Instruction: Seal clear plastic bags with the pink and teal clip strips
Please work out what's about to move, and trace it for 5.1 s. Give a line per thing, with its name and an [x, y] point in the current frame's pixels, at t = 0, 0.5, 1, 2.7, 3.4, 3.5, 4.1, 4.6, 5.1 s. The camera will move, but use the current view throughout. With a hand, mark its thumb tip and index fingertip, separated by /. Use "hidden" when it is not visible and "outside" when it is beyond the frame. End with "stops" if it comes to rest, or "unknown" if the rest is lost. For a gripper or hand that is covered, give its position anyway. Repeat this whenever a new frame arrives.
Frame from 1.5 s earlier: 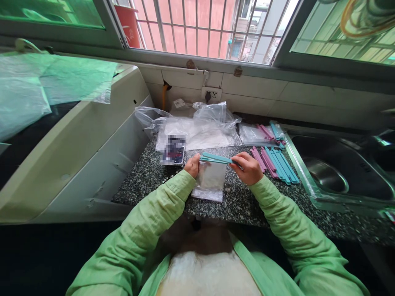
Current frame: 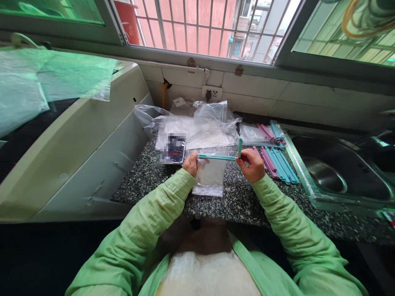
teal hinged bag clip: [230, 157] [236, 156] [239, 155] [238, 159] [238, 157] [238, 157] [245, 152] [237, 157] [243, 153]
small clear plastic bag: [209, 174] [209, 174] [209, 173] [208, 174] [209, 172] [209, 172] [213, 170] [213, 171] [218, 168]
left hand: [197, 150]/[202, 157] [197, 149]/[203, 157] [195, 149]/[200, 158] [195, 149]/[199, 154] [199, 149]/[206, 159] [207, 155]/[207, 160] [209, 160]/[208, 159] [212, 160]/[211, 160] [217, 153]/[217, 156]

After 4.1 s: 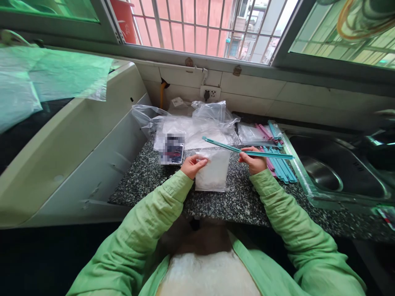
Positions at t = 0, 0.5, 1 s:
teal hinged bag clip: [244, 152] [236, 157] [242, 153]
left hand: [208, 160]/[207, 160] [211, 160]/[210, 160] [216, 153]/[216, 156]
right hand: [240, 152]/[241, 150] [230, 156]/[233, 155] [238, 153]/[240, 152]

